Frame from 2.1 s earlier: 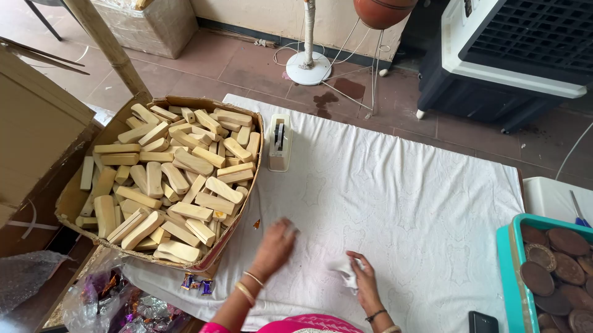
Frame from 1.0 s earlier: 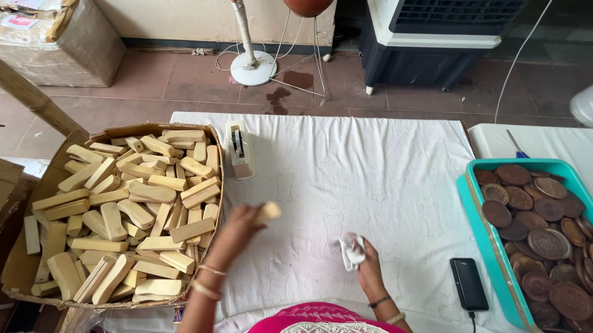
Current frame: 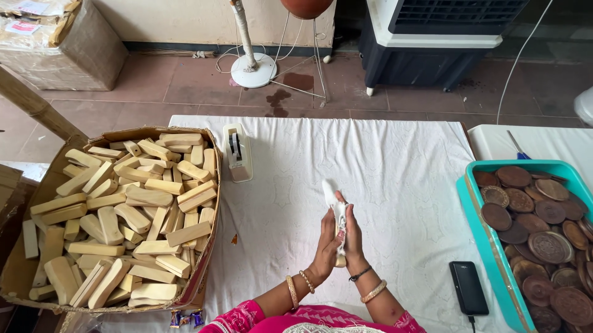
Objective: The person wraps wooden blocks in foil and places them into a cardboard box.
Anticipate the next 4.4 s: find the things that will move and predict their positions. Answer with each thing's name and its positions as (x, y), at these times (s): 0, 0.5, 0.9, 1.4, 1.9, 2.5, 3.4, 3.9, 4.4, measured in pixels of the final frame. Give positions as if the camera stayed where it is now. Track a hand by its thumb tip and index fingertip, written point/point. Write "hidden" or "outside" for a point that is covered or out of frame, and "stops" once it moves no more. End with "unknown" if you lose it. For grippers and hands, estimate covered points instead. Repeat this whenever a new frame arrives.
white wiping cloth: (335, 205) (345, 218) (350, 241) (347, 231) (351, 217) (339, 256) (363, 254) (367, 252) (373, 250)
pale wooden block: (340, 248) (344, 253) (345, 258) (345, 221) (342, 236) (326, 244) (354, 235) (359, 237) (345, 236)
left hand: (341, 235)/(333, 207) (346, 233)/(341, 215) (355, 237)/(351, 218) (344, 246)/(336, 229) (335, 241)/(336, 234) (319, 245)/(322, 237) (197, 204)/(186, 188) (200, 205)/(184, 191) (189, 189)/(176, 186)
right hand: (352, 206)/(336, 193) (356, 214)/(349, 201) (356, 225)/(340, 223) (358, 226)/(347, 217) (366, 214)/(351, 205) (340, 244)/(339, 255) (360, 253)/(369, 248) (364, 254)/(367, 247) (378, 248)/(380, 240)

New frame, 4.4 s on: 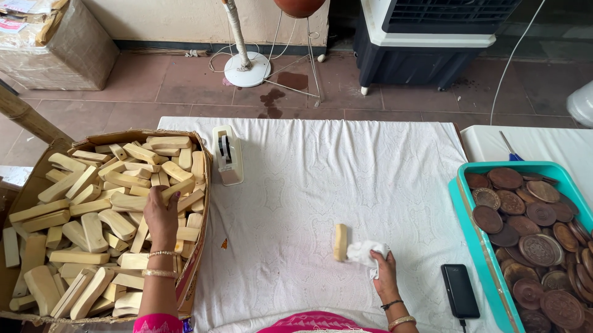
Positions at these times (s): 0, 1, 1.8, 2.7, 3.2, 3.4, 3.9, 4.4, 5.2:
white wiping cloth: (367, 253) (333, 257) (337, 222) (351, 236) (367, 245) (348, 251) (337, 236) (357, 242) (356, 243)
pale wooden block: (340, 242) (340, 242) (340, 242) (340, 242) (340, 242) (340, 242) (334, 226) stops
pale wooden block: (178, 190) (316, 259) (338, 245) (330, 252) (318, 236) (321, 238) (325, 231) stops
left hand: (180, 193)/(166, 190) (311, 253)/(307, 249) (327, 251)/(327, 246) (324, 259)/(329, 256) (313, 245)/(314, 238) (318, 254)/(314, 239) (318, 257)/(314, 241) (279, 277)/(283, 268) (271, 264)/(275, 255)
right hand: (372, 251)/(374, 243) (327, 269)/(329, 269) (357, 231)/(331, 231) (340, 236)/(336, 236) (353, 245)/(355, 250) (334, 261)/(350, 249) (336, 251)/(344, 232) (350, 247)/(355, 243) (347, 251)/(354, 244)

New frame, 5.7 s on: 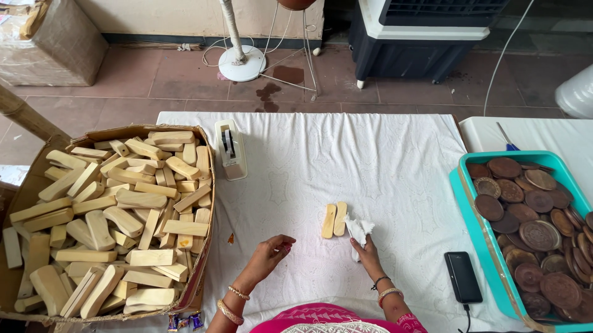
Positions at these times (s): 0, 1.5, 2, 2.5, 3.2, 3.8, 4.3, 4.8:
white wiping cloth: (359, 230) (347, 218) (363, 216) (369, 238) (368, 249) (372, 239) (383, 231) (383, 231)
pale wooden block: (340, 218) (339, 207) (344, 204) stops
left hand: (290, 249)/(295, 243) (273, 290)/(274, 284) (287, 285)/(288, 279) (307, 276)/(310, 269) (295, 279)/(296, 267) (298, 273)/(300, 263) unknown
right hand: (351, 238)/(357, 231) (339, 216)/(347, 208) (354, 243)/(360, 228) (364, 275)/(360, 256) (369, 273)/(362, 266) (361, 242)/(362, 229) outside/(578, 282) (499, 248)/(449, 203)

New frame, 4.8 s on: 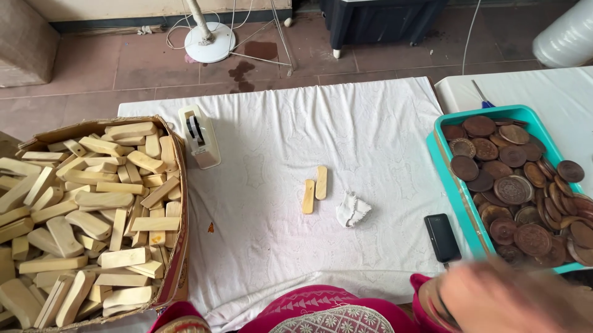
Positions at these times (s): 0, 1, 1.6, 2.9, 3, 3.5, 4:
pale wooden block: (322, 182) (325, 184) (325, 185) (318, 189) (309, 201) (302, 235) (317, 263)
pale wooden block: (309, 196) (309, 196) (313, 193) (311, 192) (302, 203) (293, 234) (310, 258)
left hand: (305, 300)/(316, 286) (245, 286)/(246, 278) (268, 268)/(269, 262) (289, 251)/(292, 245) (293, 235)/(293, 225) (304, 247)/(289, 233) (315, 270)/(311, 255)
right hand: (457, 226)/(410, 184) (317, 213)/(316, 191) (315, 196)/(322, 188) (310, 204)/(315, 200) (303, 213)/(305, 207) (306, 220)/(307, 218) (308, 237)/(315, 243)

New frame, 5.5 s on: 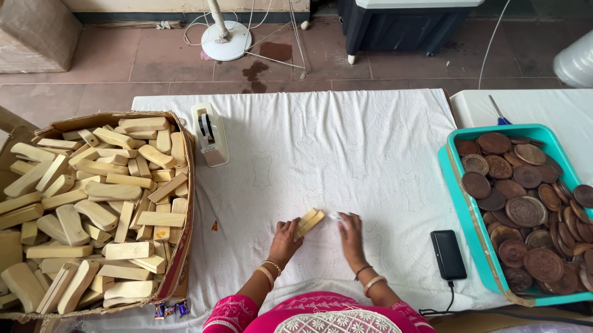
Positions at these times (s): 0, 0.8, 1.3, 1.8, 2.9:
white wiping cloth: (335, 217) (321, 229) (316, 245) (330, 242) hidden
pale wooden block: (312, 223) (311, 226) (316, 224) (298, 207) (293, 213)
pale wooden block: (306, 219) (304, 222) (309, 223) (293, 203) (287, 209)
left hand: (302, 238)/(298, 218) (302, 238)/(294, 224) (306, 240)/(303, 229) (288, 222)/(283, 202) (243, 236)/(235, 220)
right hand: (337, 225)/(336, 214) (323, 227)/(326, 214) (318, 241)/(315, 232) (329, 241)/(327, 238) (303, 259)/(298, 249)

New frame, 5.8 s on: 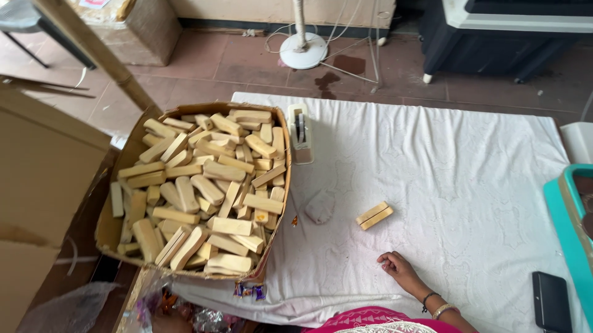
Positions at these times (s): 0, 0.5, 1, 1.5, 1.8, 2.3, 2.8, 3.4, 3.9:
pale wooden block: (377, 218) (377, 218) (377, 218) (377, 218) (377, 218) (377, 218) (377, 218) (377, 218) (367, 206)
pale wooden block: (372, 213) (372, 213) (372, 213) (372, 213) (372, 213) (372, 213) (372, 213) (372, 213) (361, 202)
silver and orange foil sheet: hidden (152, 317) outside (369, 257) (388, 252) (393, 250) (398, 243) (392, 242) (388, 243)
right hand: (381, 267)/(378, 263) (382, 264)/(378, 259) (381, 263)/(377, 259) (389, 255)/(373, 238) (405, 243)/(402, 232) (423, 228)/(419, 224) (419, 231)/(430, 220) (389, 259)/(393, 230) (387, 262)/(392, 230)

